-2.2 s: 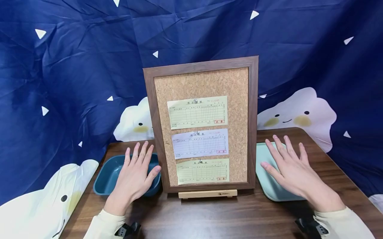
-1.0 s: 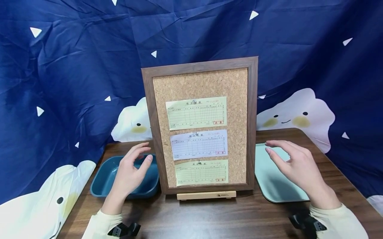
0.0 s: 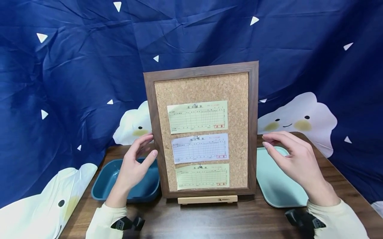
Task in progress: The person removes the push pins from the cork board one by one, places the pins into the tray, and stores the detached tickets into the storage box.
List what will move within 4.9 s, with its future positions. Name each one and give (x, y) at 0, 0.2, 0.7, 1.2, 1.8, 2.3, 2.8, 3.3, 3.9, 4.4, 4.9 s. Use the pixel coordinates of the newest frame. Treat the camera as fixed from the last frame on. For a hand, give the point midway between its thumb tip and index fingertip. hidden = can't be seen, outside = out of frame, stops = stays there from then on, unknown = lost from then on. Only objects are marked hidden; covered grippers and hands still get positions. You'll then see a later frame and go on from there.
left hand: (159, 143) (159, 142) (160, 139) (161, 135) (161, 129) (165, 124) (167, 120) (170, 117) (174, 113) stops
right hand: (269, 141) (267, 139) (260, 134) (255, 127) (244, 118) (234, 115) (225, 110) (215, 108) (206, 107) (202, 107) (202, 106)

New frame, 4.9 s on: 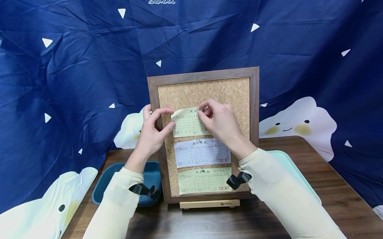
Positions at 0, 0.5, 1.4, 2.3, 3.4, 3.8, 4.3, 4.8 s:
pale green paper ticket: (199, 122) (199, 123) (197, 123) (198, 124) (196, 121) (194, 121) (190, 120) (188, 119)
small clear push pin: (199, 110) (198, 110) (198, 109) (198, 110) (207, 111) (211, 112) (218, 111) (224, 111)
left hand: (179, 118) (179, 121) (179, 119) (178, 118) (175, 118) (172, 117) (168, 118) (165, 118)
right hand: (204, 110) (204, 110) (204, 111) (204, 112) (213, 114) (218, 114) (225, 114) (230, 112)

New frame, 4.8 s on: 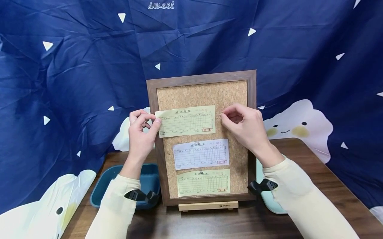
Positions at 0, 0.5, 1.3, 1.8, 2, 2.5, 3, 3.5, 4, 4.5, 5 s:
pale green paper ticket: (186, 121) (182, 123) (176, 123) (171, 125) (170, 125) (164, 126) (161, 128) (156, 130) (152, 132) (148, 135) (143, 137)
small clear push pin: (221, 114) (227, 115) (238, 115) (243, 115) (246, 116) (250, 118) (258, 120) (261, 125) (263, 128) (266, 132) (266, 136)
left hand: (164, 120) (160, 122) (152, 122) (148, 123) (146, 124) (141, 126) (137, 128) (132, 130) (128, 131) (124, 134) (119, 136)
right hand: (228, 115) (234, 115) (244, 116) (250, 117) (254, 118) (258, 118) (264, 121) (268, 125) (269, 129) (272, 134) (272, 137)

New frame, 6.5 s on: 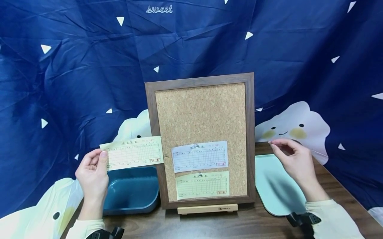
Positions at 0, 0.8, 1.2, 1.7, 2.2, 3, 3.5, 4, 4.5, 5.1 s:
pale green paper ticket: (133, 153) (130, 158) (127, 162) (127, 164) (126, 168) (127, 174) (127, 178) (129, 181) (131, 186) (137, 193)
small clear push pin: (270, 143) (275, 147) (277, 149) (277, 154) (279, 157) (280, 165) (279, 169) (279, 174) (279, 177) (279, 178)
left hand: (110, 150) (107, 155) (105, 159) (106, 161) (105, 166) (107, 171) (107, 174) (111, 177) (115, 180) (117, 181)
right hand: (276, 144) (281, 148) (283, 150) (283, 155) (284, 159) (285, 166) (285, 170) (285, 174) (284, 177) (284, 178)

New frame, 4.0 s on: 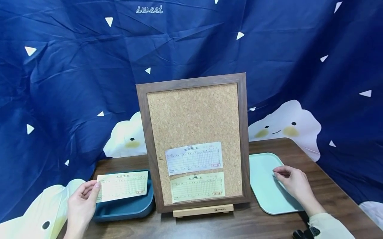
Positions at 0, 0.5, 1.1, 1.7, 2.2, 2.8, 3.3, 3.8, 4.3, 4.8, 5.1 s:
pale green paper ticket: (122, 186) (123, 192) (131, 199) stops
left hand: (103, 182) (108, 185) (110, 186) (115, 179) (121, 171) (127, 169) (130, 167) (131, 167) (135, 166) (143, 165) (147, 165)
right hand: (279, 172) (278, 176) (279, 176) (278, 172) (281, 163) (276, 159) (274, 157) (272, 155) (270, 154) (268, 152) (267, 151)

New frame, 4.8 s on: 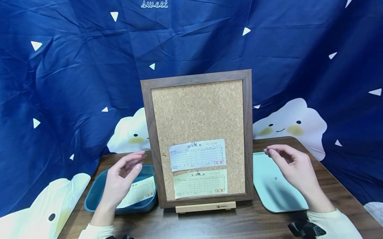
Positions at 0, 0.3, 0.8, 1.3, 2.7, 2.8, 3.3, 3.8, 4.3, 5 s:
left hand: (146, 160) (150, 160) (154, 159) (158, 156) (172, 155) (173, 154) (175, 153) (178, 153) stops
right hand: (272, 150) (271, 150) (266, 149) (255, 147) (228, 145) (226, 146) (221, 146) (212, 147) (204, 146) (199, 144)

